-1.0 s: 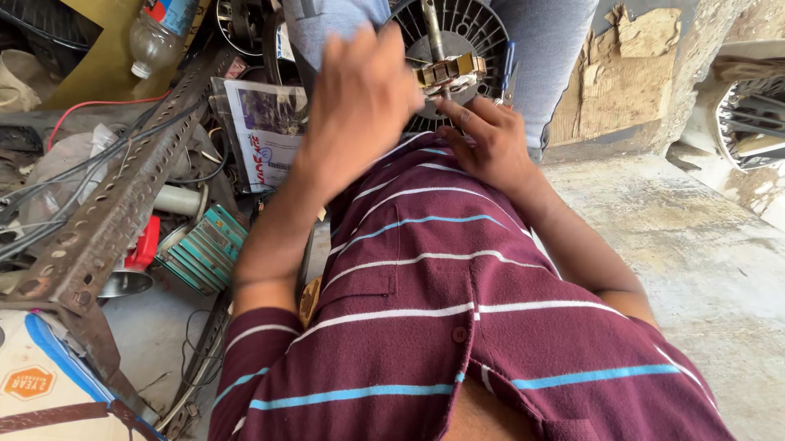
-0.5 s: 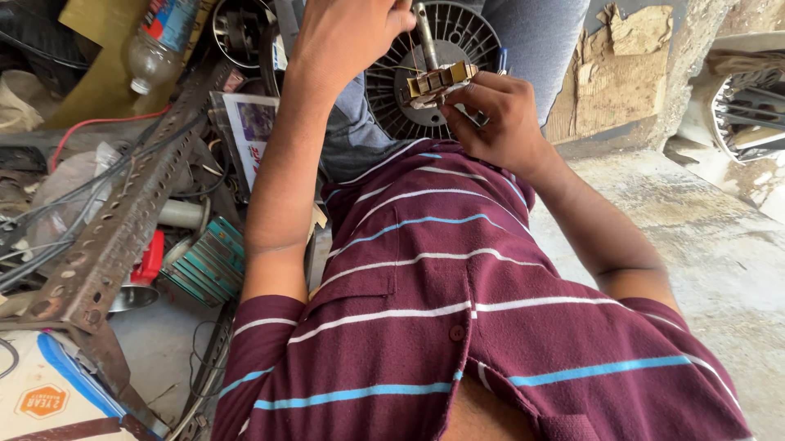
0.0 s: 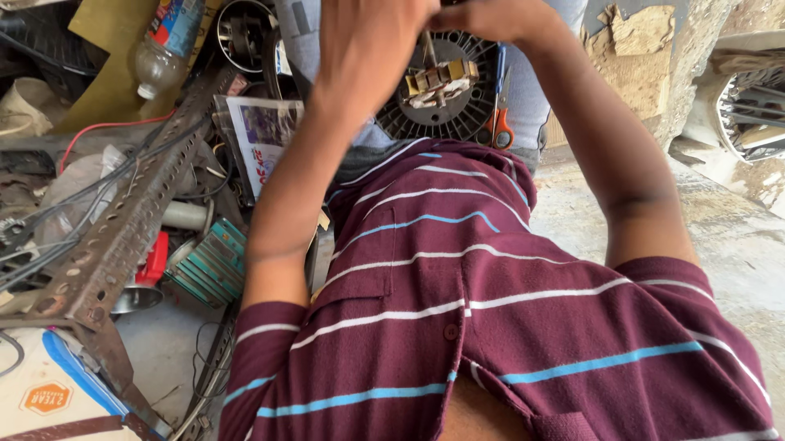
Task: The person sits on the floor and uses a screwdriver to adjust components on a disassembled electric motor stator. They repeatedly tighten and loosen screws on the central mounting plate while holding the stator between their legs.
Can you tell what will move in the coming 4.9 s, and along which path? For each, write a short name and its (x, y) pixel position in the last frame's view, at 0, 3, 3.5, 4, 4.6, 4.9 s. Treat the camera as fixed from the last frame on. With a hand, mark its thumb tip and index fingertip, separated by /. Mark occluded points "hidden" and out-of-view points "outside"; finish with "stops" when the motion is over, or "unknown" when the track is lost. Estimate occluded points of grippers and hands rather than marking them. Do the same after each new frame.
right hand: (432, 27)/(425, 17) (426, 87)/(424, 77) (426, 88)/(427, 69) (418, 88)/(430, 76) (452, 85)/(466, 63) (453, 78)/(460, 60)

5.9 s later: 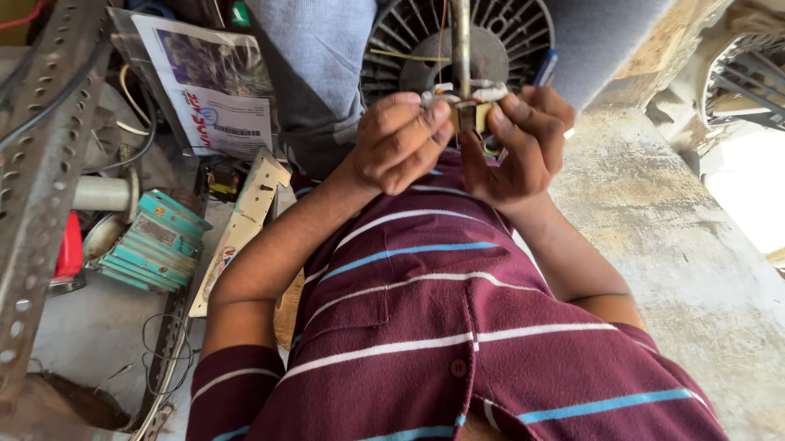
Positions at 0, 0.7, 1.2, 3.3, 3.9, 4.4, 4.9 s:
motor stator with metal shaft: (466, 105) (460, 93) (472, 93) (502, 187) (502, 187) (522, 214) (565, 336)
left hand: (450, 126)/(445, 125) (440, 140)/(446, 133) (453, 111)/(448, 112) (506, 36)/(459, 10) (455, 247)/(459, 242) (481, 152)/(443, 155) unknown
right hand: (467, 121)/(495, 118) (453, 150)/(488, 119) (494, 114)/(504, 106) (477, 86)/(472, 73) (533, 114)/(537, 116) (474, 192)/(496, 172) (510, 42)/(520, 16)

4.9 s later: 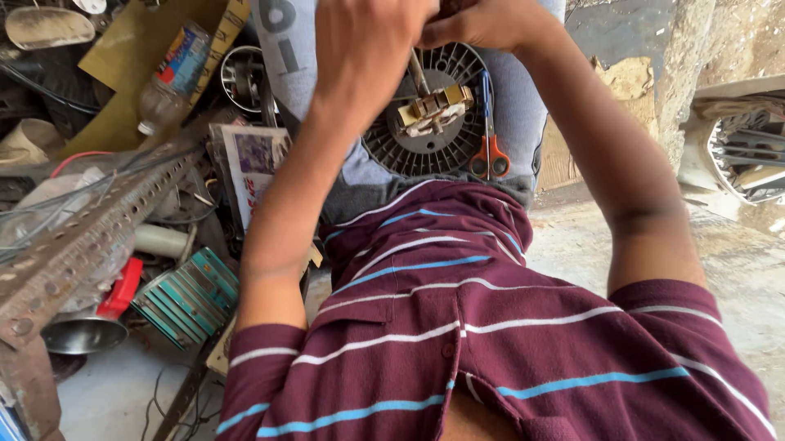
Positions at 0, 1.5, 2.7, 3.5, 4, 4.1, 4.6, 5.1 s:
motor stator with metal shaft: (434, 109) (434, 109) (434, 109) (410, 111) (402, 30) (402, 30) (413, 89) (420, 104)
right hand: (421, 40)/(428, 32) (428, 55)/(421, 47) (415, 42)/(412, 29) (425, 172)/(419, 139) (409, 58)/(416, 34) (416, 59)/(410, 54) (431, 150)/(425, 126) (423, 60)/(436, 43)

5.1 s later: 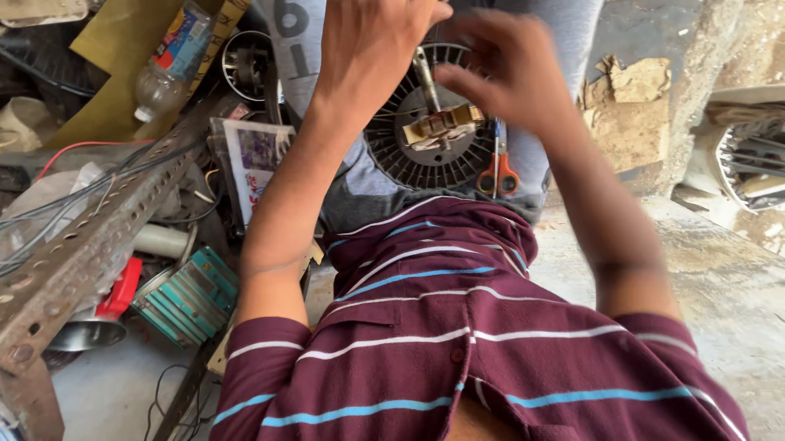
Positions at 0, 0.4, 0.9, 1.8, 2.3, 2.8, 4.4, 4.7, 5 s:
thin copper wire: (438, 158) (443, 154) (444, 152) (444, 148) (435, 123) (426, 97) hidden (446, 149) (443, 155)
left hand: (441, 14)/(423, 8) (435, 194)/(433, 193) (406, 113)/(389, 114) (443, 189)/(438, 193) (408, 99)/(392, 98) unknown
right hand: (446, 83)/(461, 66) (451, 104)/(442, 98) (438, 173)/(436, 139) (455, 90)/(448, 81) (438, 172)/(435, 140) (419, 76)/(419, 59) (422, 56)/(418, 48) (447, 93)/(441, 91) (477, 106)/(475, 98)

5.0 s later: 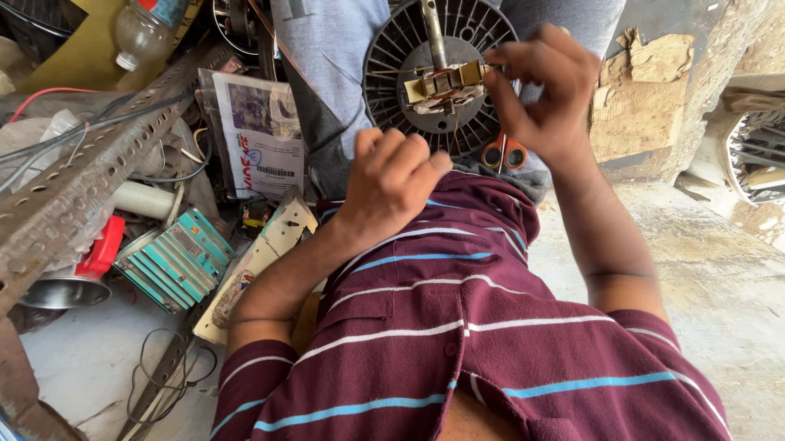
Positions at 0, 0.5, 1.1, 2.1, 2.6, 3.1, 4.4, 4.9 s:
motor stator with metal shaft: (445, 86) (444, 96) (438, 101) (440, 92) (448, 88) (448, 88) (448, 88) (453, 82)
thin copper wire: (455, 130) (450, 119) (443, 104) (467, 115) (478, 120) (473, 125) (457, 191) hidden
left hand: (443, 158)/(438, 163) (466, 137)/(470, 101) (448, 136)/(441, 121) (456, 136)/(456, 111) (479, 155)/(472, 140) (462, 170)/(456, 161) (457, 251)/(472, 249) unknown
right hand: (497, 77)/(496, 67) (502, 69)/(490, 67) (448, 71)/(450, 77) (447, 66)/(448, 59) unknown

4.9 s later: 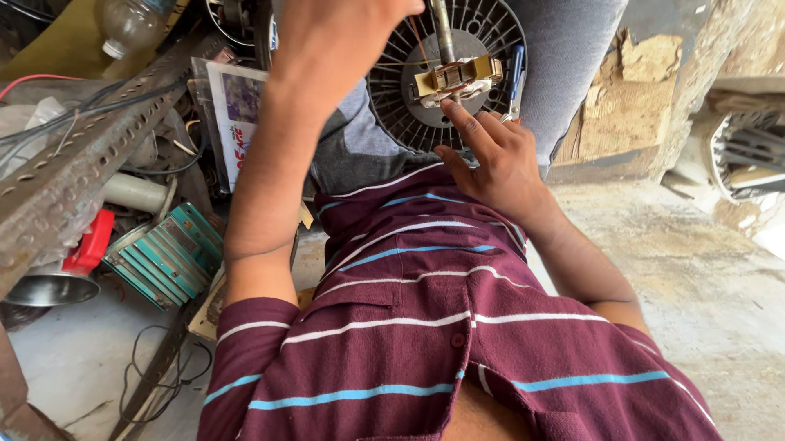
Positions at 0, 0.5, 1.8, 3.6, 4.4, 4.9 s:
right hand: (443, 151)/(451, 101) (439, 26)/(449, 20) (450, 23)/(440, 13) (442, 22)/(433, 6) (435, 152)/(440, 106) (432, 11)/outside

